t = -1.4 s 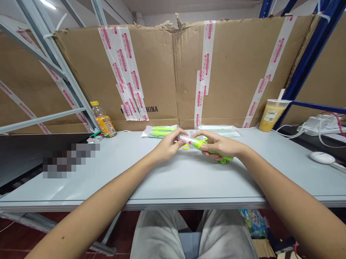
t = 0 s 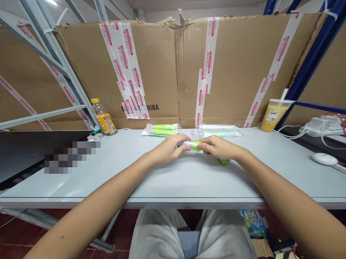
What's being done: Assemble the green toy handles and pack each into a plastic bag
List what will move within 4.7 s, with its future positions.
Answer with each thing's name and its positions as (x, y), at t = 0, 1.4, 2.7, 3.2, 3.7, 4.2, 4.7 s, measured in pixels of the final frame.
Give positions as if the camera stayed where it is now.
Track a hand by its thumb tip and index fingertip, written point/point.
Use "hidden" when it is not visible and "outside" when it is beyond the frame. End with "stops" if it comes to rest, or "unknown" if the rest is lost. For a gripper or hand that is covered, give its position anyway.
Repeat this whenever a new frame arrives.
green toy handle: (205, 147) (206, 144) (209, 129) (190, 116) (190, 117) (185, 117) (188, 122)
clear plastic cap: (186, 145) (184, 143) (181, 133) (169, 127) (168, 126) (164, 122) (164, 123)
clear plastic bag with printed card: (221, 130) (221, 130) (221, 130) (219, 130) (217, 116) (220, 118) (214, 122)
left hand: (191, 147)/(192, 144) (190, 138)/(182, 149) (186, 132)/(182, 139) (175, 123)/(172, 131) (174, 123)/(172, 130) (171, 122)/(168, 126) (172, 126)/(170, 120)
right hand: (197, 145)/(206, 154) (197, 153)/(197, 144) (221, 118)/(218, 121) (220, 131)/(213, 125) (212, 121)/(212, 112) (220, 124)/(217, 112) (215, 128)/(212, 117)

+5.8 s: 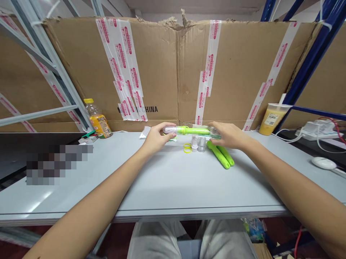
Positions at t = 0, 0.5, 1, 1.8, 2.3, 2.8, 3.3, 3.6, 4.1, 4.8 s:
green toy handle: (195, 131) (196, 133) (196, 134) (197, 134) (198, 135) (198, 135) (199, 135) (200, 135) (202, 132) (208, 136)
clear plastic cap: (171, 130) (173, 132) (172, 129) (173, 128) (174, 131) (173, 133) (175, 134) (176, 134) (180, 131) (190, 132)
clear plastic bag with printed card: (211, 132) (210, 134) (209, 136) (208, 136) (207, 136) (206, 137) (206, 137) (206, 137) (205, 134) (206, 137)
left hand: (176, 135)/(176, 126) (178, 135)/(178, 129) (179, 133)/(176, 126) (179, 128)/(174, 125) (183, 135)/(175, 128) (182, 136)/(173, 129) (183, 136)/(175, 131) (181, 137)/(178, 131) (177, 134)/(182, 128) (182, 136)/(184, 131)
right hand: (212, 139)/(209, 129) (211, 142)/(205, 131) (209, 143)/(204, 132) (208, 144)/(203, 134) (209, 143)/(204, 132) (208, 143)/(204, 133) (207, 143)/(203, 134) (207, 143)/(203, 133) (207, 141)/(204, 131) (204, 141)/(201, 132)

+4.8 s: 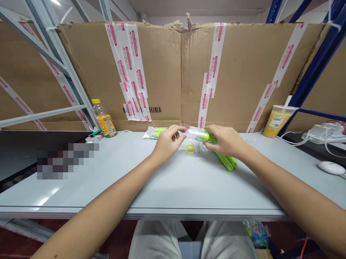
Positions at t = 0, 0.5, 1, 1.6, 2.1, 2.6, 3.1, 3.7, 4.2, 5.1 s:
green toy handle: (211, 137) (214, 142) (208, 156) (202, 175) (194, 165) (197, 158) (204, 153) (207, 157) (206, 155) (192, 164)
clear plastic cap: (193, 133) (197, 133) (206, 121) (193, 145) (184, 137) (181, 132) (183, 140) (184, 147) (182, 142) (183, 136)
clear plastic bag with printed card: (209, 138) (211, 141) (205, 148) (200, 171) (192, 160) (193, 154) (201, 153) (204, 157) (202, 155) (190, 159)
left hand: (185, 136)/(187, 131) (189, 138)/(189, 128) (186, 131)/(185, 125) (195, 137)/(191, 137) (186, 131)/(182, 126) (177, 124)/(166, 119) (175, 136)/(174, 136) (177, 148)/(180, 146) (176, 140)/(179, 136) (183, 131)/(175, 119)
right hand: (207, 142)/(204, 132) (205, 143)/(205, 137) (196, 134)/(198, 135) (182, 151)/(186, 145) (190, 158)/(189, 150) (190, 161)/(190, 154) (204, 158)/(198, 154) (208, 163)/(197, 157) (203, 161)/(194, 152) (186, 160)/(188, 148)

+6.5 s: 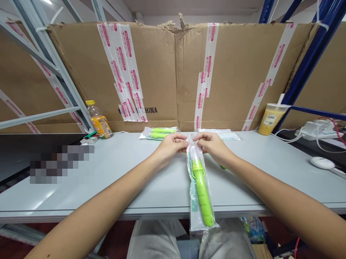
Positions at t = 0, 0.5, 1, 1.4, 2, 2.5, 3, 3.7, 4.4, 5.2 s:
green toy handle: (203, 192) (201, 183) (199, 180) (201, 179) (201, 176) (200, 176) (198, 176) (160, 126) (160, 130) (162, 129)
clear plastic cap: (195, 154) (194, 148) (193, 145) (193, 144) (190, 144) (192, 144) (189, 142) (140, 125) (143, 130) (145, 129)
clear plastic bag with printed card: (201, 186) (200, 181) (197, 178) (199, 177) (199, 175) (198, 174) (196, 174) (157, 126) (159, 131) (159, 129)
green toy handle: (210, 147) (210, 147) (210, 147) (210, 147) (210, 147) (210, 147) (210, 147) (210, 147) (210, 147) (218, 155)
left hand: (191, 143)/(188, 139) (189, 139)/(188, 138) (189, 138)/(186, 137) (187, 139)/(189, 138) (184, 139)/(184, 142) (190, 138)/(187, 143) (187, 135)/(186, 141) (139, 125)/(138, 126) (146, 131)/(143, 134) (187, 154)/(187, 155)
right hand: (197, 144)/(194, 141) (196, 140)/(198, 139) (196, 138)/(196, 137) (202, 140)/(197, 141) (193, 138)/(197, 142) (196, 137)/(201, 142) (195, 137)/(199, 142) (201, 130)/(205, 136) (209, 128)/(211, 133) (210, 151)/(215, 149)

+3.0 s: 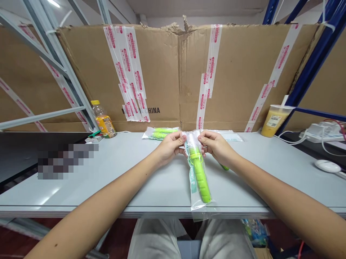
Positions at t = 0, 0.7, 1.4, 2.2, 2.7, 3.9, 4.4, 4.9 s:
green toy handle: (201, 176) (162, 126) (163, 130) stops
clear plastic cap: (192, 142) (144, 125) (146, 129) stops
clear plastic bag with printed card: (199, 173) (160, 126) (161, 130) stops
green toy handle: hidden (220, 157) (220, 157) (219, 156) (224, 135) (208, 148) (209, 145) (207, 152)
yellow plastic ring: hidden (188, 151) (188, 151) (189, 150) (188, 140) (192, 138) (197, 134) (195, 147)
left hand: (189, 135)/(188, 142) (142, 125)/(141, 126) (149, 131)/(146, 134) (189, 154)/(189, 155) (187, 137)/(185, 140) (190, 140)/(188, 134) (191, 144)/(189, 134) (190, 143)/(189, 129)
right hand: (198, 137)/(201, 143) (204, 131)/(207, 136) (211, 129)/(213, 133) (212, 151)/(217, 150) (216, 128)/(219, 130) (196, 143)/(196, 140) (199, 134)/(202, 134) (195, 151)/(196, 145)

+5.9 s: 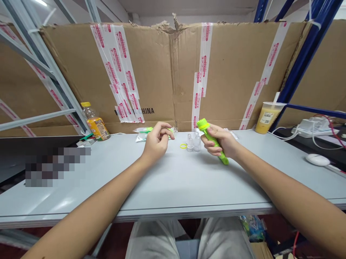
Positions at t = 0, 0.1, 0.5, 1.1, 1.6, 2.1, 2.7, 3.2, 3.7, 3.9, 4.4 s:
green toy handle: (212, 140) (206, 144) (198, 150) (203, 152) (203, 156) (202, 153) (217, 135) (213, 145) (210, 148) (209, 151) (214, 143)
yellow plastic ring: (204, 127) (197, 132) (190, 139) (193, 142) (194, 145) (192, 142) (211, 122) (202, 132) (196, 138) (195, 141) (203, 127)
white and clear nozzle piece: (190, 143) (190, 143) (190, 143) (190, 143) (190, 143) (190, 143) (190, 143) (190, 143) (181, 128) (186, 134) (198, 118)
left hand: (169, 136)/(171, 129) (175, 135)/(174, 130) (188, 139)/(187, 141) (192, 145)/(189, 147) (193, 145)/(191, 151) (194, 146)/(187, 146) (182, 142)/(184, 137) (188, 144)/(191, 142) (177, 122)/(173, 120) (186, 129)/(180, 127) (190, 140)/(190, 127)
right hand: (205, 129)/(204, 131) (201, 134)/(198, 135) (192, 138)/(187, 141) (195, 141)/(193, 148) (196, 140)/(191, 152) (193, 135)/(190, 149) (213, 117)/(206, 126) (203, 126)/(199, 136) (197, 136)/(198, 144) (194, 140)/(195, 147) (205, 125)/(199, 131)

